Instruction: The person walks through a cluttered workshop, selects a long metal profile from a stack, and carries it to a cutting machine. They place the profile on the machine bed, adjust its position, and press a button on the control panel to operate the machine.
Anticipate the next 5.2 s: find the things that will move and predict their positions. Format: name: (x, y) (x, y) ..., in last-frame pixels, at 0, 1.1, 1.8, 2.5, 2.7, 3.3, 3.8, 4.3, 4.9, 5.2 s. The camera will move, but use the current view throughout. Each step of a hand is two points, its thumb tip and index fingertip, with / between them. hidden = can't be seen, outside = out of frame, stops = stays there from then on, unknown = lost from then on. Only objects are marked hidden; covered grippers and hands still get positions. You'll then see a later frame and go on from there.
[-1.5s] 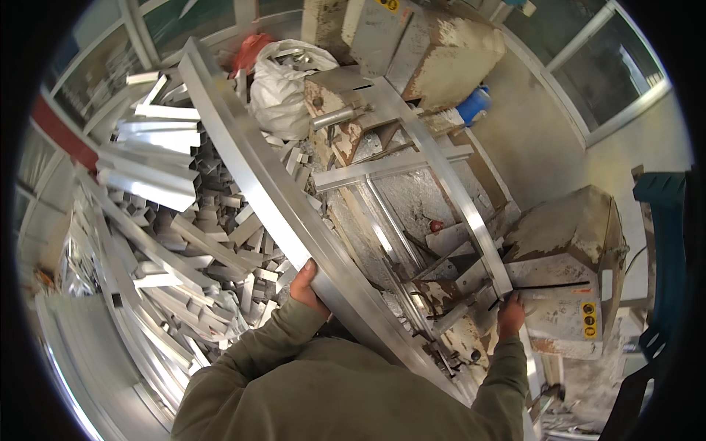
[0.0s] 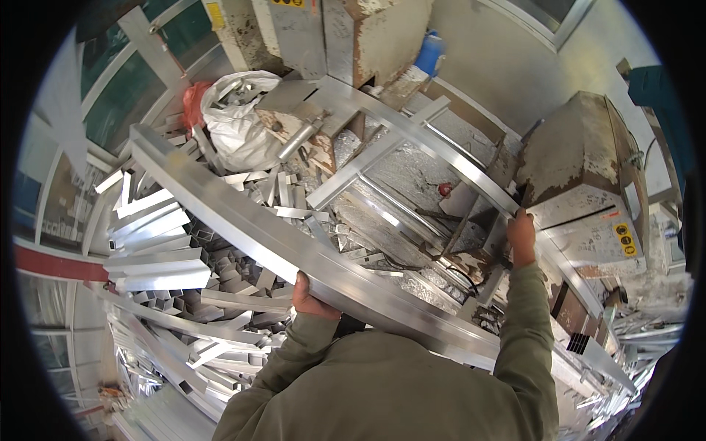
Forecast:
bundle of long aluminium profiles: (320, 268) (311, 254) (318, 254) (339, 262) (327, 254) (332, 263) (347, 284) (316, 260) (313, 254) (314, 251)
long aluminium profile: (483, 183) (468, 168) (480, 170) stops
long aluminium profile: hidden hidden hidden (424, 219) (439, 192) (486, 189) (491, 193) (470, 175) (468, 172) (466, 171)
left hand: (296, 273)/(315, 254) (299, 270)/(322, 249) (305, 267)/(328, 247) (308, 266)/(337, 245) (311, 266)/(335, 243) (310, 267)/(327, 250) (293, 272)/(326, 251) (304, 273)/(327, 251) stops
right hand: (510, 219)/(516, 215) (482, 187)/(483, 171) (456, 193)/(463, 167) (467, 273)/(469, 247) (494, 256)/(492, 232) (519, 232)/(516, 214) (522, 229)/(524, 225) (531, 241)/(536, 232) (532, 239)/(538, 234) (527, 235)/(536, 228)

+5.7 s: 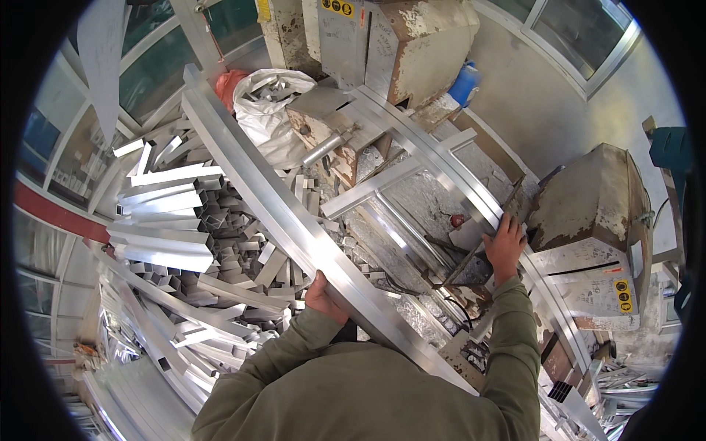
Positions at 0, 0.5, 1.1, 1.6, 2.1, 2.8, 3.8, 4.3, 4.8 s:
bundle of long aluminium profiles: (325, 254) (323, 243) (327, 240) (355, 272) (344, 277) (356, 286) (338, 262) (329, 248) (325, 260)
long aluminium profile: hidden hidden hidden (402, 293) (460, 308) (513, 237) (500, 220) (489, 216) (489, 216)
long aluminium profile: hidden hidden hidden hidden hidden (393, 307) (386, 296) (380, 246) (437, 243)
left hand: (315, 272)/(337, 256) (317, 266)/(339, 252) (323, 267)/(356, 254) (342, 268)/(362, 261) (337, 266)/(362, 257) (324, 263)/(356, 258) (328, 265)/(354, 257) (338, 265)/(367, 256) (325, 262)/(359, 260)
right hand: (487, 237)/(509, 213) (488, 237)/(509, 212) (402, 291)/(404, 270) (397, 323)/(403, 298) (438, 329)/(445, 308) (511, 273)/(519, 270) (495, 270)/(503, 264) (412, 318)/(420, 304) (464, 326)/(476, 304)

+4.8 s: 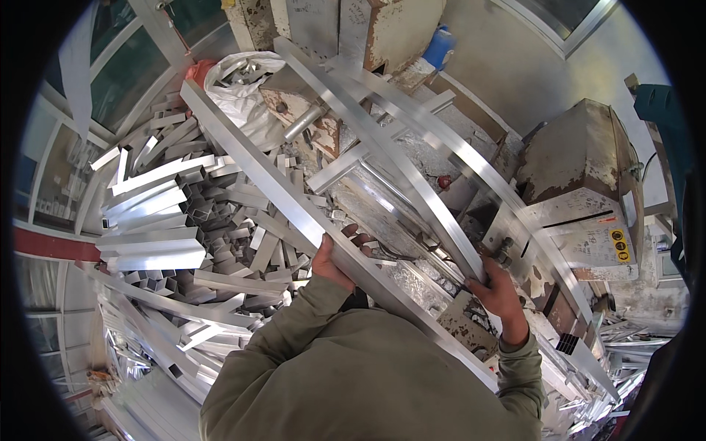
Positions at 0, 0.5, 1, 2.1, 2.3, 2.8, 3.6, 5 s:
bundle of long aluminium profiles: (320, 232) (331, 238) (337, 228) (297, 250) (291, 247) (297, 242) (293, 247) (293, 238)
long aluminium profile: (480, 168) (480, 168) (480, 168) (474, 163) (469, 164) (461, 173) (451, 167) (453, 164)
long aluminium profile: (430, 202) (408, 216) (371, 225) hidden hidden hidden hidden hidden
left hand: (321, 233)/(354, 228) (325, 235)/(363, 229) (317, 228)/(354, 210) (274, 246)/(299, 230) (269, 249)/(293, 232) (276, 243)/(301, 227) (277, 252)/(298, 234) (279, 244)/(301, 228)
right hand: (468, 283)/(477, 260) (444, 288)/(453, 270) (403, 289)/(414, 274) (501, 181)/(484, 177) (491, 186)/(481, 180) (479, 174)/(488, 171) (463, 171)/(473, 150) (462, 182)/(455, 158)

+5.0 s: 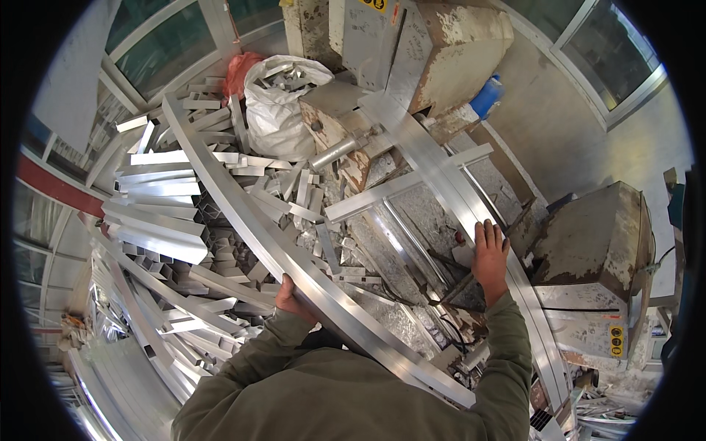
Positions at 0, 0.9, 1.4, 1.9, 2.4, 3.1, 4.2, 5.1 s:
bundle of long aluminium profiles: (298, 272) (296, 273) (298, 277) (310, 287) (322, 293) (302, 352) (278, 369) (297, 353)
long aluminium profile: (477, 228) (476, 225) (483, 238) (496, 268) (509, 277) stops
left hand: (283, 276)/(309, 263) (281, 277)/(307, 264) (277, 273)/(300, 259) (271, 261)/(297, 250) (230, 188)/(250, 182) (157, 302)/(171, 275) (162, 366)/(168, 340) (177, 345)/(182, 320)
right hand: (481, 250)/(481, 225) (478, 253)/(497, 221) (478, 258)/(497, 227) (474, 260)/(498, 231) (482, 437)/(482, 438) (440, 432)/(438, 434) (445, 429)/(440, 426) outside

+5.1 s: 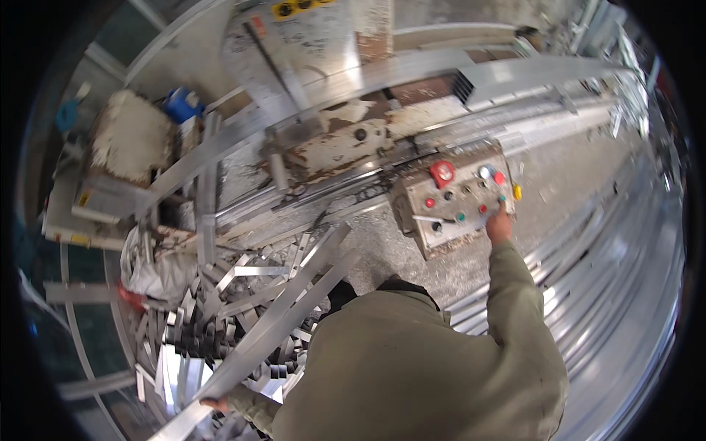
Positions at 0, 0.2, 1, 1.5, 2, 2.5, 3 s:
bundle of long aluminium profiles: (268, 334) (259, 345) (237, 383) (235, 379) (236, 374) stops
left hand: (196, 403)/(198, 393) (208, 401)/(207, 385) (223, 397)/(220, 380) (222, 389)/(224, 373) (224, 383)/(226, 368) stops

